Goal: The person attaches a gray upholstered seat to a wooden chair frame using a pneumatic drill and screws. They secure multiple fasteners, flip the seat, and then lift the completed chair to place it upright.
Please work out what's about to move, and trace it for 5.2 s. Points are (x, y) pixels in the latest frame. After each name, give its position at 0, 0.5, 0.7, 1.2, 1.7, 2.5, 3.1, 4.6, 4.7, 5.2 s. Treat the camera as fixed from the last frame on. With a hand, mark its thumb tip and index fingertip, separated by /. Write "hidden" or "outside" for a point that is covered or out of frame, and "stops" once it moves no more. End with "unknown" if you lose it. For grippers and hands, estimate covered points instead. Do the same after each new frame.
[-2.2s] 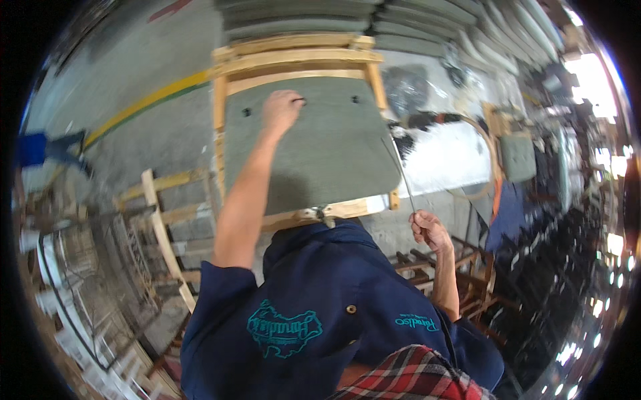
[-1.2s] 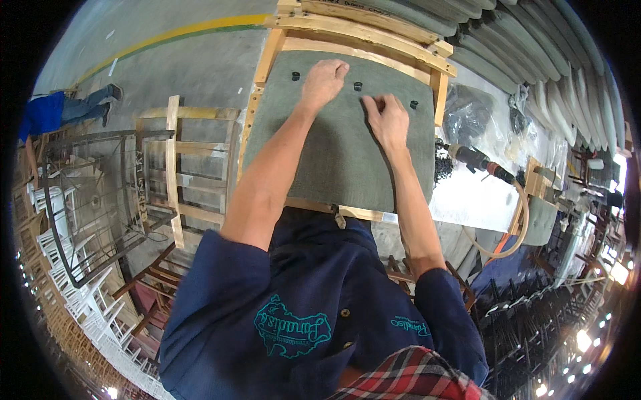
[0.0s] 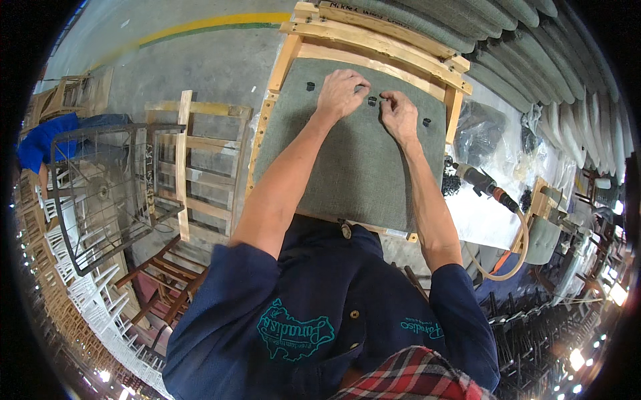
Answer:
pneumatic drill with hose: (485, 185) (485, 185) (485, 185) (485, 185) (483, 183) (472, 92) (437, 55) (413, 45) stops
left hand: (367, 90)/(364, 84) (378, 98)/(373, 94) (373, 99)/(369, 96) (370, 95)/(368, 92) (374, 89)/(369, 90) (382, 90)/(372, 97) (384, 93)/(373, 98) (375, 85)/(373, 83) (376, 85)/(374, 84) (376, 86)/(375, 93)
right hand: (380, 99)/(383, 94) (382, 99)/(384, 97) (380, 98)/(381, 96) (393, 120)/(397, 110) (466, 169)/(482, 171) (448, 71)/(448, 68) (413, 46)/(415, 46) (388, 52)/(391, 51) stops

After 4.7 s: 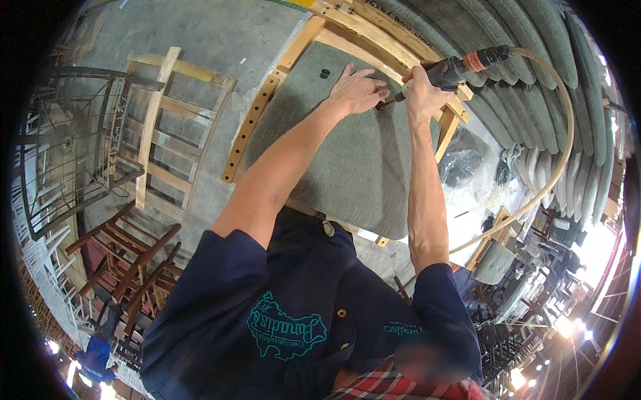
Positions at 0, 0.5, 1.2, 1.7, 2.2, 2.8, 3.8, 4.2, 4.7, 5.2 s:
pneumatic drill with hose: (450, 72) (450, 75) (472, 79) hidden hidden hidden (468, 259) (472, 255) (474, 274) (468, 284)
left hand: (385, 91)/(381, 89) (385, 92)/(380, 98) (391, 102)/(386, 97) (380, 149)/(373, 118) (371, 151)/(365, 125) (380, 149)/(377, 111) (388, 144)/(382, 107) (387, 142)/(383, 107) (384, 139)/(382, 109) (366, 126)/(355, 84)
right hand: (417, 68)/(420, 68) (417, 69)/(421, 69) (439, 75)/(444, 72) (440, 57)/(443, 48) (431, 56)/(432, 46) (434, 68)/(437, 60) (477, 249)/(482, 243) (482, 242)/(487, 237) (477, 254)/(482, 247) (471, 263)/(479, 257)

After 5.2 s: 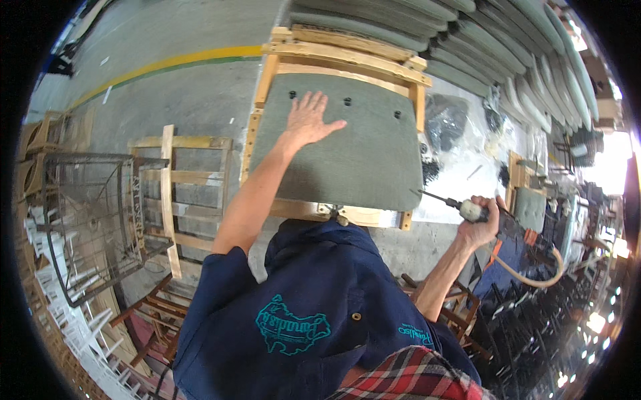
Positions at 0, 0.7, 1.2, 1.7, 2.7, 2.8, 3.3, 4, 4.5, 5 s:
pneumatic drill with hose: (498, 222) (497, 213) (484, 145) (462, 107) (458, 104) (456, 98) (445, 77) (438, 66) stops
right hand: (492, 202)/(497, 194) (487, 193)/(492, 184) (465, 123)/(475, 121) (441, 95)/(447, 92) (439, 94)/(445, 93) (437, 90)/(442, 90) (426, 75)/(429, 72) (414, 74)/(417, 77) stops

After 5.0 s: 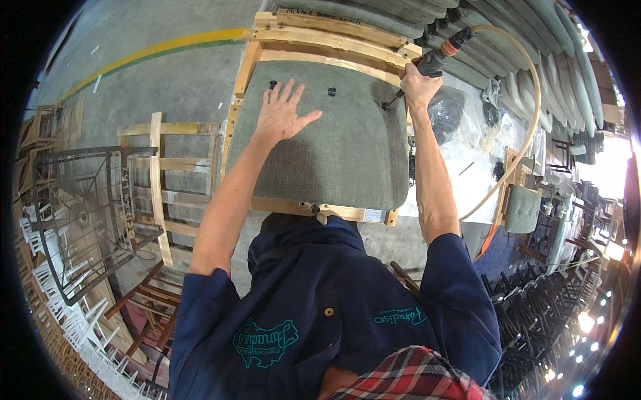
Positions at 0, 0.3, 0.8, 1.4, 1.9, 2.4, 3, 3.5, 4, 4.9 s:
gray upholstered seat cushion: (322, 137) (322, 137) (322, 137) (322, 137) (322, 137) (322, 137) (324, 143) (358, 131) (487, 233) (497, 297)
pneumatic drill with hose: (436, 60) (436, 61) (465, 98) (466, 151) (458, 164) (453, 143) stops
small black plastic clip: (332, 92) (332, 92) (332, 92) (332, 92) (332, 92) (332, 92) (333, 100) (335, 60) (486, 279) (500, 306)
right hand: (408, 64)/(410, 65) (409, 64)/(411, 66) (435, 84)/(440, 81) (450, 131)/(456, 130) (444, 140)/(450, 140) (407, 157)/(420, 159) (397, 170)/(395, 172) (435, 254)/(451, 212) (470, 313)/(476, 290) (453, 342)/(448, 335)

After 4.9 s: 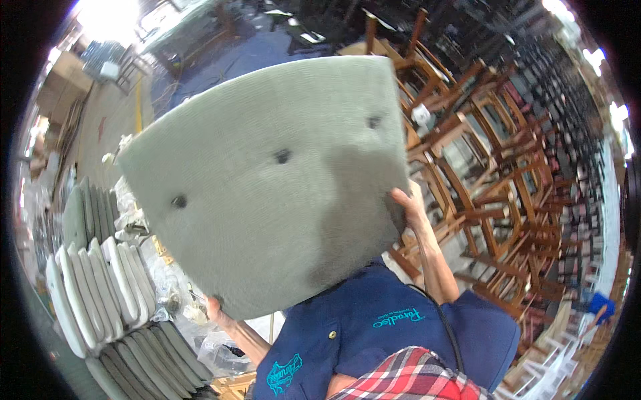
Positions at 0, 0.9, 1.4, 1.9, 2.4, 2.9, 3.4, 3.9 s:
gray upholstered seat cushion: (275, 185) (270, 35) (257, 27) (207, 41) (150, 79) (85, 89) (57, 167) (63, 162)
small black plastic clip: (282, 156) outside outside (203, 5) (146, 57) (97, 94) (72, 160) (63, 216)
left hand: (210, 298)/(205, 276) (186, 94)/(197, 71) (197, 44)/(205, 46) (168, 64)/(178, 66) (138, 98)/(142, 109) (90, 114)/(92, 139) (102, 137)/(96, 156) (304, 83)/(309, 80)
right hand: (392, 192)/(386, 181) (371, 49)/(366, 53) (348, 38)/(347, 47) (275, 12)/(282, 22) (210, 33)/(216, 42) (143, 68)/(145, 78) (67, 176)/(69, 177) (83, 176)/(90, 175)

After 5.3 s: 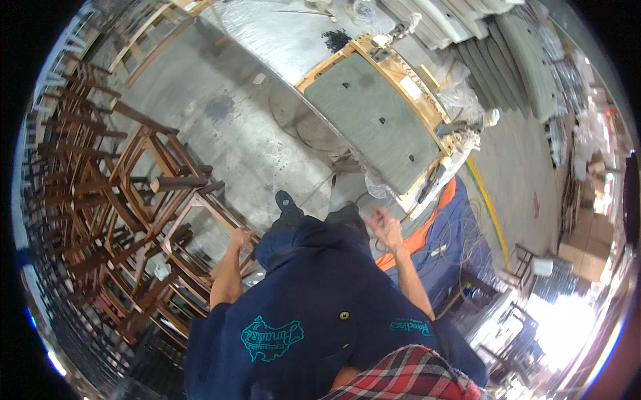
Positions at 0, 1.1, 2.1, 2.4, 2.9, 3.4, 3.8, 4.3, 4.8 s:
left hand: (257, 239)/(251, 230) (258, 194)/(251, 189) (294, 197)/(298, 172) (293, 194)/(297, 169) (294, 193)/(295, 168) (297, 197)/(295, 169) (298, 201)/(293, 170) (293, 196)/(292, 172) (295, 194)/(294, 169)
right hand: (366, 221)/(374, 209) (368, 120)/(397, 108) (373, 116)/(395, 100) (374, 114)/(395, 99) stops

